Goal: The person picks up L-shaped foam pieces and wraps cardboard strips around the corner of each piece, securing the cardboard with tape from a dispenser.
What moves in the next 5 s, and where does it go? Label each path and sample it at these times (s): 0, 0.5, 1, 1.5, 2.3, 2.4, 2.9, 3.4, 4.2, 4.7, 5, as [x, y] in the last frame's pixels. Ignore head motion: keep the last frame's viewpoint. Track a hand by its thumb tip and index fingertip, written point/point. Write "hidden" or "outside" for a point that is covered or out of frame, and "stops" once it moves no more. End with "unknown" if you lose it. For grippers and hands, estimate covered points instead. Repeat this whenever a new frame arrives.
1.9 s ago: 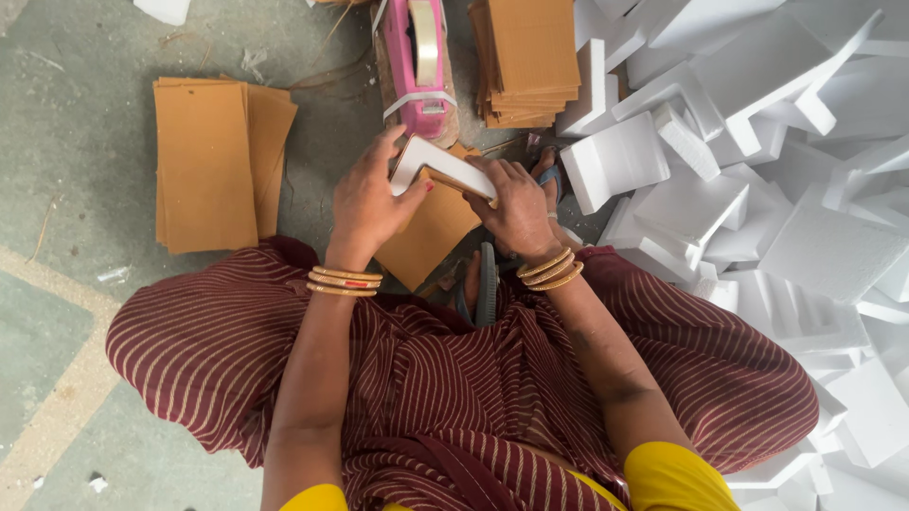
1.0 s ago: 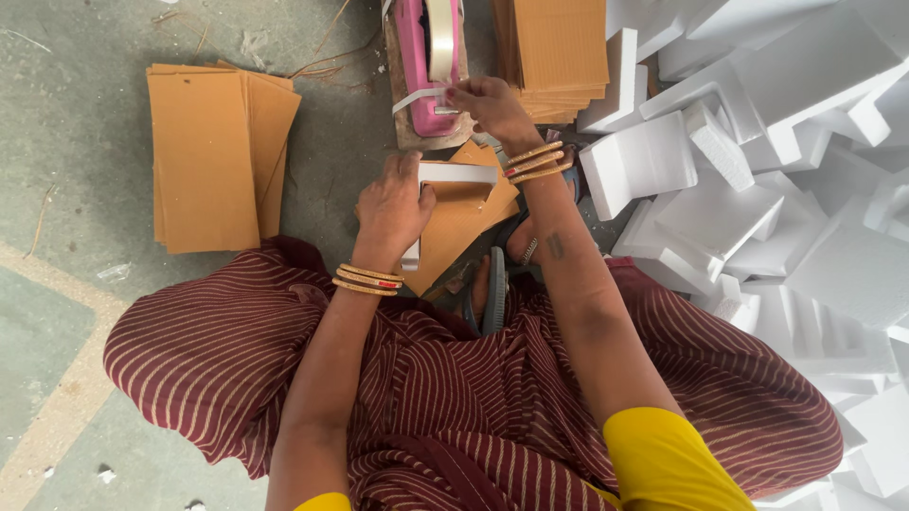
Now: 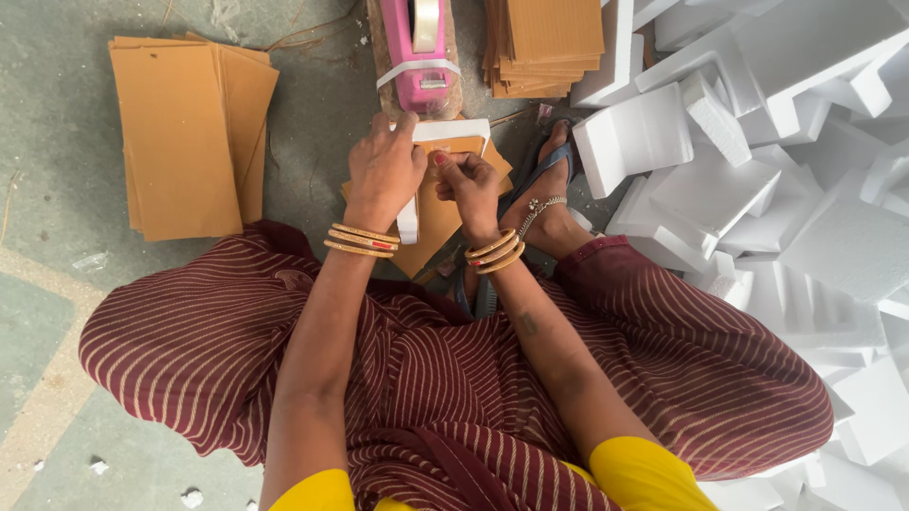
L-shaped foam piece covered with cardboard: [438, 148] [438, 147] [437, 152] [429, 145] [429, 150] [433, 155] [441, 169] [458, 181] [455, 177] [431, 174] [430, 187]
left hand: [417, 151]/[409, 116] [415, 150]/[409, 117] [412, 156]/[409, 117] [416, 155]/[407, 120] [418, 162]/[406, 129] [420, 164]/[411, 133] [428, 178]/[423, 148] [440, 185]/[437, 159] [437, 180]/[433, 152] [401, 161]/[386, 137] [429, 176]/[399, 146]
right hand: [444, 157]/[443, 161] [442, 156]/[444, 173] [468, 177]/[472, 184] [432, 106]/[443, 57] [428, 118]/[448, 63] [432, 127]/[454, 71] [456, 147]/[472, 106] [474, 140]/[483, 118] [471, 153]/[470, 141] [466, 163]/[472, 125] [461, 178]/[464, 144]

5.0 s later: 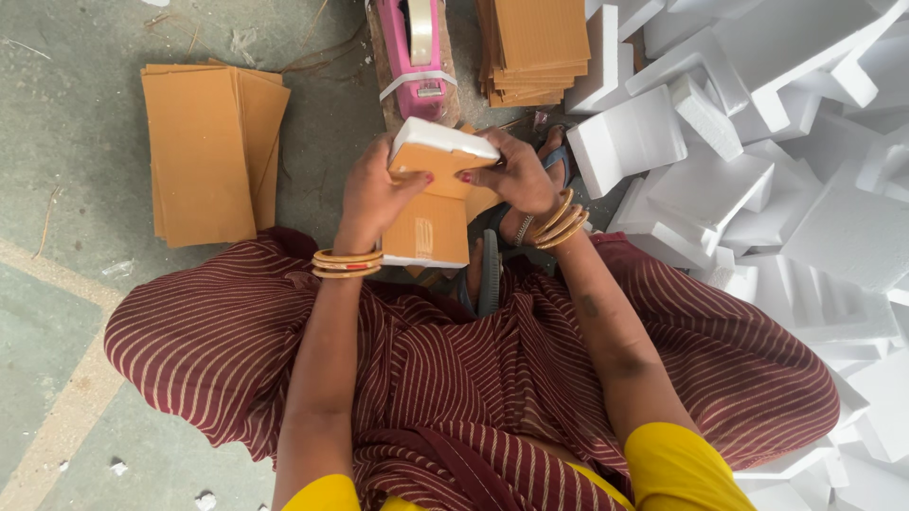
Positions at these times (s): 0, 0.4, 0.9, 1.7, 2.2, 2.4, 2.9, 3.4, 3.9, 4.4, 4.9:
L-shaped foam piece covered with cardboard: [435, 187] [418, 218] [665, 120] hidden hidden hidden hidden hidden hidden hidden hidden
white L-shaped foam piece: [601, 61] [601, 61] [601, 61] [601, 61] [601, 61] [601, 61] [601, 61] [601, 61] [601, 61] [623, 5] [598, 9]
left hand: [434, 178]/[405, 151] [427, 208]/[362, 144] [381, 178]/[368, 163] [394, 128]/[385, 99] [225, 123]/[211, 103] [210, 170]/[196, 157] [152, 223]/[150, 205] [329, 264]/[327, 242] [437, 212]/[430, 194] [409, 216]/[389, 185] [391, 228]/[348, 192]
right hand: [464, 178]/[466, 146] [442, 197]/[451, 156] [582, 245]/[577, 212] outside [559, 306]/[557, 298] [532, 269]/[533, 263] [548, 266]/[546, 257] [828, 277]/[829, 265] [546, 129]/[543, 127] [616, 44]/[648, 11] [682, 53]/outside

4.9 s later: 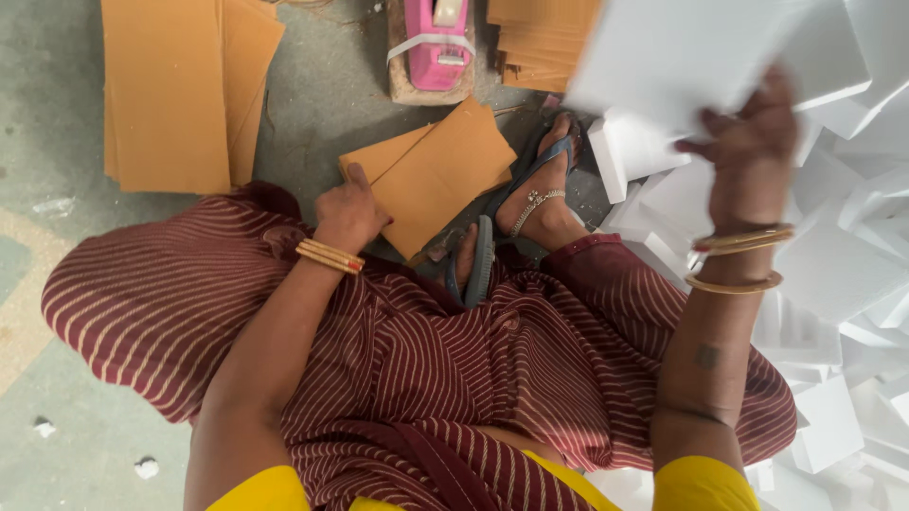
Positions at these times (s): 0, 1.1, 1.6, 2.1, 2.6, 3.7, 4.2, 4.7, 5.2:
white L-shaped foam piece: [682, 57] [448, 157] [459, 161] [465, 165] [465, 157] [452, 151] [443, 150] [446, 157] [456, 121]
long brown cardboard strip: [438, 176] [438, 176] [438, 176] [412, 181] hidden [420, 123] [412, 146] hidden hidden
left hand: [389, 219]/[350, 175] [367, 180]/[347, 161] [405, 183]/[387, 162] [388, 172]/[374, 164] [446, 173]/[429, 152] [408, 169]/[377, 151] [411, 179]/[396, 160] [427, 135]/[429, 109] [422, 125]/[434, 98]
right hand: [728, 105]/[756, 47] [458, 196]/[483, 164] [452, 202]/[475, 175] [455, 203]/[471, 180] [417, 217]/[445, 175] [469, 185]/[484, 125] [471, 189]/[483, 144] [441, 191]/[466, 190] outside

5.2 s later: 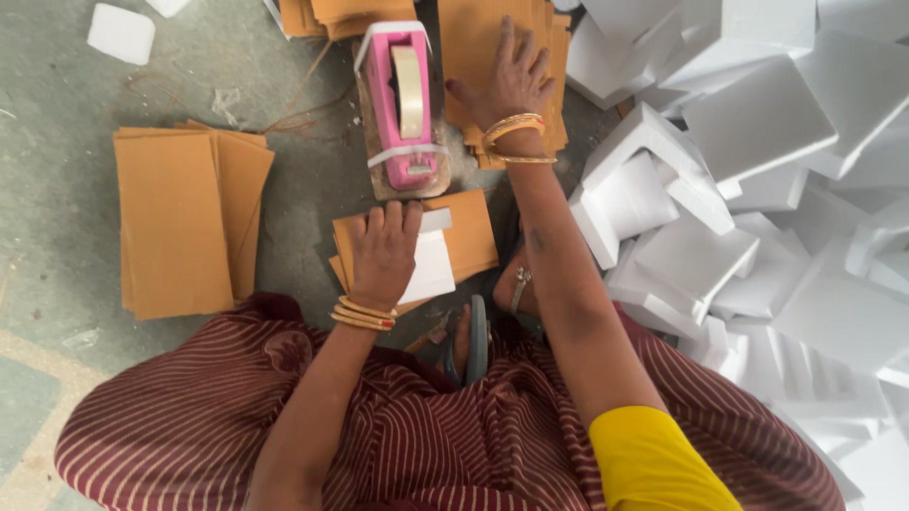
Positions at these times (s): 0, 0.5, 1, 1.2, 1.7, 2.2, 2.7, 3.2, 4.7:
white L-shaped foam piece: [426, 253] [424, 251] [400, 266] [398, 247] [411, 222] [422, 218] [432, 228] [417, 226] [420, 222]
short brown cardboard strip: [486, 51] [539, 40] [436, 245] [424, 263] [414, 266] [415, 269] [419, 273] [414, 268] [415, 265]
left hand: [403, 228]/[411, 203] [401, 224]/[411, 201] [421, 216]/[418, 192] [426, 221]/[424, 188] [424, 191]/[423, 187] [402, 228]/[412, 195] [416, 232]/[424, 201] [412, 244]/[397, 203] [407, 238]/[393, 209]
right hand: [452, 87]/[513, 17] [501, 84]/[551, 36] [419, 322]/[458, 242] [396, 315]/[431, 255] [389, 288]/[416, 241] [426, 266]/[445, 238] [428, 251]/[443, 189] [424, 244]/[436, 210] [416, 133]/[421, 145]

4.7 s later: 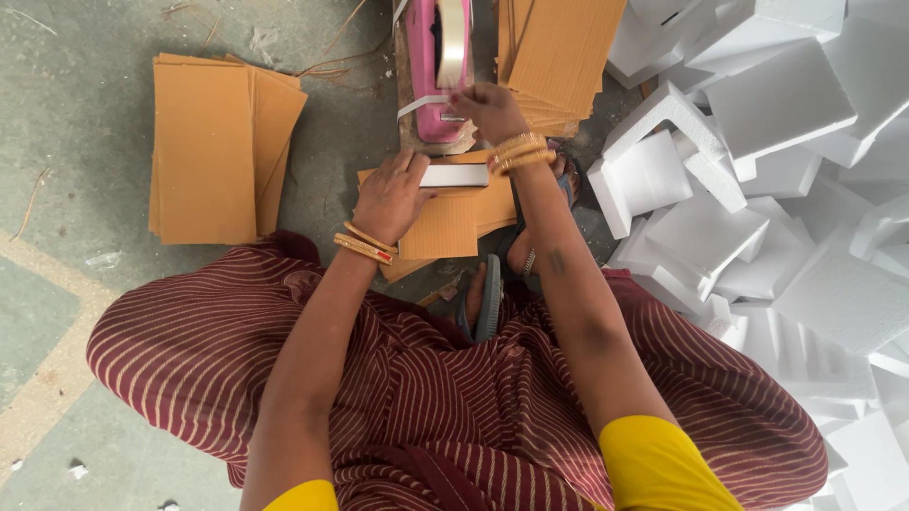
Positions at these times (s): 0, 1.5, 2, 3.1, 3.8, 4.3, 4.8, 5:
white L-shaped foam piece: [447, 180] [450, 184] [452, 198] [440, 185] [427, 190] [443, 180] stops
left hand: [433, 195]/[423, 165] [431, 198]/[425, 174] [427, 199]/[431, 177] [425, 202]/[410, 174] [468, 278]/[454, 278] [440, 192]/[433, 141] [435, 190]/[426, 143] [436, 189]/[424, 161]
right hand: [451, 93]/[453, 107] [453, 138]/[468, 97] [450, 173]/[454, 138] [445, 206]/[476, 166] [452, 194]/[437, 144] [454, 192]/[448, 151] [447, 187]/[466, 142] [452, 190]/[466, 154]

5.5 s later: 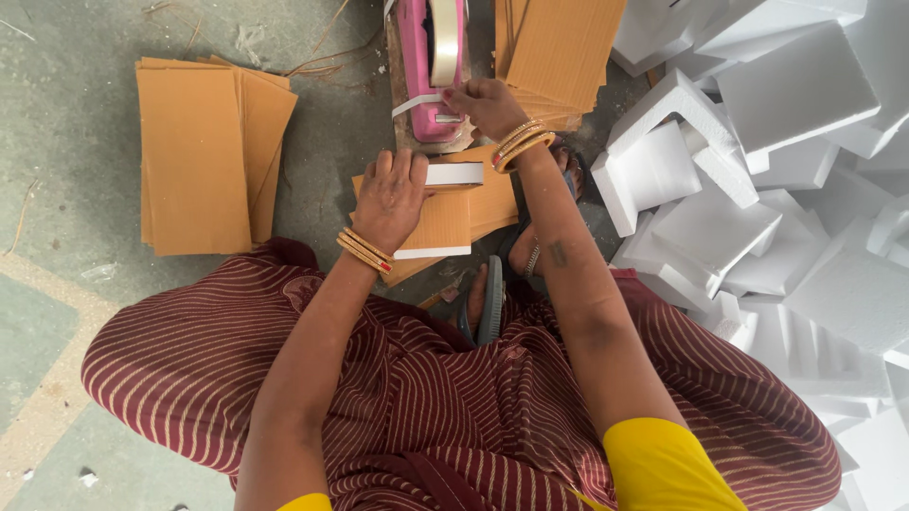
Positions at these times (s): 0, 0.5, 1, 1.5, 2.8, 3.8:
white L-shaped foam piece: [446, 180] [443, 178] [447, 179] [447, 187] [449, 194] [426, 169]
short brown cardboard strip: [440, 216] [429, 216] [435, 219] [440, 221] [443, 229] [427, 198]
left hand: [435, 192]/[419, 167] [429, 190]/[419, 164] [419, 187]/[420, 164] [425, 192]/[423, 170] [433, 203]/[429, 175] [406, 217]/[369, 184]
right hand: [449, 91]/[451, 106] [447, 210]/[447, 211] [442, 199]/[476, 190] [474, 151]/[487, 109] [482, 188]/[491, 149] [450, 213]/[467, 175]

